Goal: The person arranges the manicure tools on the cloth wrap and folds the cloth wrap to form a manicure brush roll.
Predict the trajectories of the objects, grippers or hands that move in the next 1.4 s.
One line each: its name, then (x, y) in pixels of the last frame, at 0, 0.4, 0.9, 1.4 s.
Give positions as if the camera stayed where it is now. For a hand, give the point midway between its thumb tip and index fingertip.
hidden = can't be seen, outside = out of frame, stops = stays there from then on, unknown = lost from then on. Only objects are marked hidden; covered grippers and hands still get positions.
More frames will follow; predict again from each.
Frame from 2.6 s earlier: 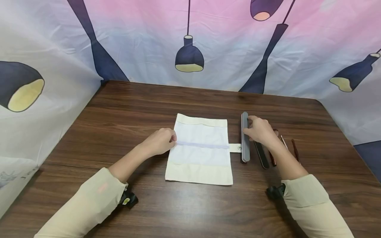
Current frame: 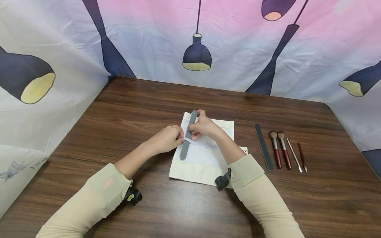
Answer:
left hand: (178, 140) (176, 142) (185, 142) (190, 146)
right hand: (187, 120) (186, 129) (215, 120) (259, 134)

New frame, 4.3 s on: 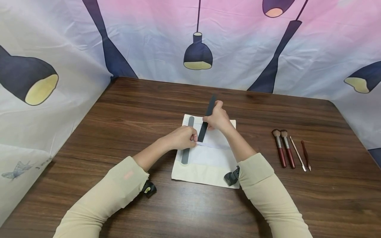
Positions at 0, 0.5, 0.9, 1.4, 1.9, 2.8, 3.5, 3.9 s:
black nail file: (207, 119) (205, 127) (203, 134) (201, 140) stops
right hand: (205, 110) (203, 115) (201, 121) (200, 126) (198, 131) (257, 124) (274, 135) (270, 136)

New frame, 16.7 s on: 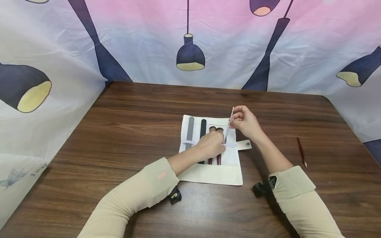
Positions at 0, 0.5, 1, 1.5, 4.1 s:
silver cuticle pusher: (229, 125) (228, 130) (226, 138) (225, 143) (226, 155)
slim red cuticle trimmer: (302, 152) (302, 152) (302, 152) (302, 152) (297, 142)
right hand: (228, 116) (227, 119) (222, 126) (223, 132) (291, 138)

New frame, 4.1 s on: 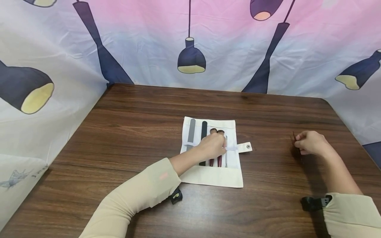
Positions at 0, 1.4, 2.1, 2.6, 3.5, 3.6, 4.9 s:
slim red cuticle trimmer: (296, 144) (239, 122) (234, 134) (233, 140) (234, 149) stops
left hand: (220, 150) (223, 150) (224, 150) (225, 150) (223, 150) (224, 147) (179, 123)
right hand: (290, 140) (237, 114) (231, 125) (229, 131) (230, 138) (234, 134) (240, 177)

